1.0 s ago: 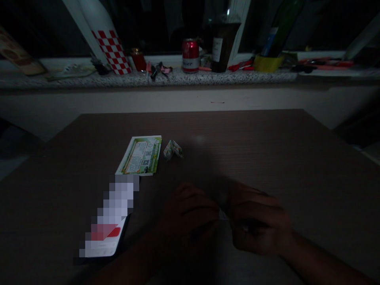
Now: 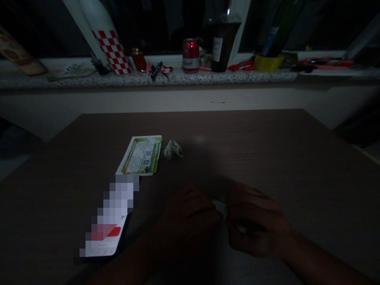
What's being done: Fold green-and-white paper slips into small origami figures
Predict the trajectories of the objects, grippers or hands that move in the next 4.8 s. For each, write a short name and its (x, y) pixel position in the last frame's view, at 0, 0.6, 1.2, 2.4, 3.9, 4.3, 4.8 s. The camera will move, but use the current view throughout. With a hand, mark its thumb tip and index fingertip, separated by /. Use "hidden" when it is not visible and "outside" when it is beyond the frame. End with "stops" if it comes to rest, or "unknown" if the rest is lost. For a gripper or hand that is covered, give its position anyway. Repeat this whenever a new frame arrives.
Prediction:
green-and-white printed paper slip: (221, 210) (221, 212) (217, 210) (217, 200) (210, 192) (215, 199) (216, 210)
left hand: (215, 220)/(219, 222) (212, 219)/(217, 225) (204, 213)/(210, 214) (206, 203)/(207, 206) (196, 190)/(189, 199) (202, 197)/(196, 200) (211, 214)/(214, 216)
right hand: (228, 219)/(229, 226) (224, 220)/(224, 222) (235, 206)/(233, 211) (228, 203)/(224, 203) (225, 207)/(223, 199) (226, 209)/(222, 209) (224, 216)/(221, 217)

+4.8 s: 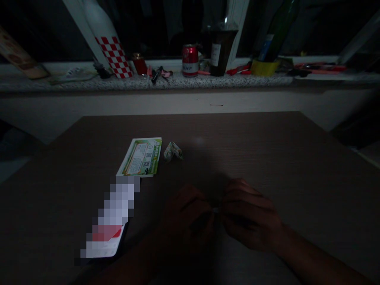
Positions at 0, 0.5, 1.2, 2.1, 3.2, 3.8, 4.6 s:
green-and-white printed paper slip: (216, 210) (217, 212) (218, 216) (217, 215) (225, 214) (218, 194) (217, 202)
left hand: (211, 214)/(214, 216) (213, 222)/(215, 228) (212, 221)/(217, 222) (212, 224)/(213, 226) (195, 200)/(196, 204) (216, 216)/(219, 199) (208, 203)/(210, 201)
right hand: (224, 216)/(220, 217) (222, 225)/(222, 228) (225, 223)/(224, 226) (220, 224)/(221, 228) (237, 217)/(234, 225) (223, 215)/(218, 212) (229, 207)/(227, 208)

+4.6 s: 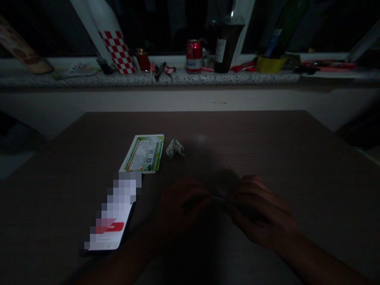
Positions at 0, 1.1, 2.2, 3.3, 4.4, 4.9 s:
green-and-white printed paper slip: (218, 199) (219, 206) (228, 218) (220, 210) (218, 191) (215, 191)
left hand: (210, 199)/(211, 198) (216, 217)/(213, 228) (213, 212)/(221, 209) (215, 217)/(219, 224) (204, 204)/(206, 207) (211, 207)/(216, 198)
right hand: (231, 204)/(229, 205) (227, 209)/(230, 213) (226, 203)/(220, 198) (225, 214)/(227, 218) (233, 202)/(229, 198) (225, 200)/(217, 194)

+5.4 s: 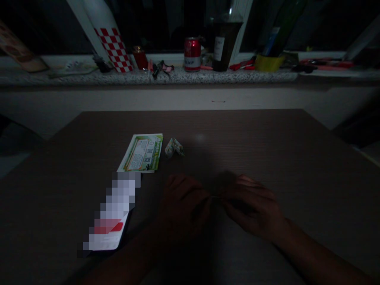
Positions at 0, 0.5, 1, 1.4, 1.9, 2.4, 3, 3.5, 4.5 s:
green-and-white printed paper slip: (216, 197) (218, 201) (219, 210) (221, 207) (222, 196) (210, 197) (205, 201) (204, 204) (212, 190)
left hand: (208, 198)/(210, 200) (212, 204)/(215, 206) (215, 212)/(214, 217) (204, 200)/(207, 201) (203, 191)/(205, 184) (202, 185)/(201, 189) (201, 188)/(202, 193) (202, 189)/(202, 194) (206, 203)/(199, 169)
right hand: (223, 203)/(221, 200) (225, 206)/(224, 207) (222, 217)/(223, 221) (231, 215)/(229, 221) (238, 194)/(240, 196) (226, 202)/(224, 191) (222, 211)/(217, 201) (218, 219)/(214, 209) (227, 195)/(229, 202)

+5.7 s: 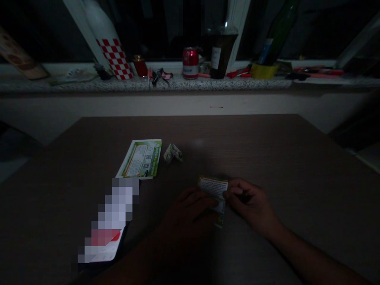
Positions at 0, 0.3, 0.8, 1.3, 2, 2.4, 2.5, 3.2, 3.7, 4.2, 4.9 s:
left hand: (214, 218)/(219, 221) (213, 219)/(216, 223) (213, 221)/(215, 225) (211, 225)/(214, 226) (214, 220)/(215, 220) (209, 216)/(213, 215) (210, 220)/(214, 218) (210, 221)/(214, 219) (206, 212)/(210, 214) (204, 207)/(204, 209) (203, 205)/(203, 210)
right hand: (225, 193)/(225, 196) (220, 200)/(219, 192) (221, 203)/(215, 186) (228, 194)/(221, 177) (219, 205)/(213, 200) (221, 208)/(213, 200) (222, 208)/(213, 200) (225, 205)/(213, 199) (224, 208)/(213, 199) (223, 205)/(214, 200) (219, 207)/(212, 200)

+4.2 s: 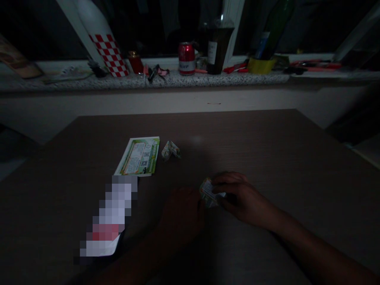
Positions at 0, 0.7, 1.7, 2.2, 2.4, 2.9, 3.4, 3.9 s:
left hand: (201, 202)/(201, 205) (201, 201)/(200, 205) (200, 200)/(199, 204) (212, 204)/(200, 199) (212, 203)/(199, 201) (197, 205)/(189, 209) (193, 207)/(189, 211) (190, 207)/(193, 207)
right hand: (220, 200)/(211, 195) (216, 202)/(210, 195) (220, 203)/(203, 196) (219, 205)/(202, 198) (220, 204)/(203, 198) (221, 204)/(204, 199) (208, 206)/(203, 198) (219, 202)/(209, 193)

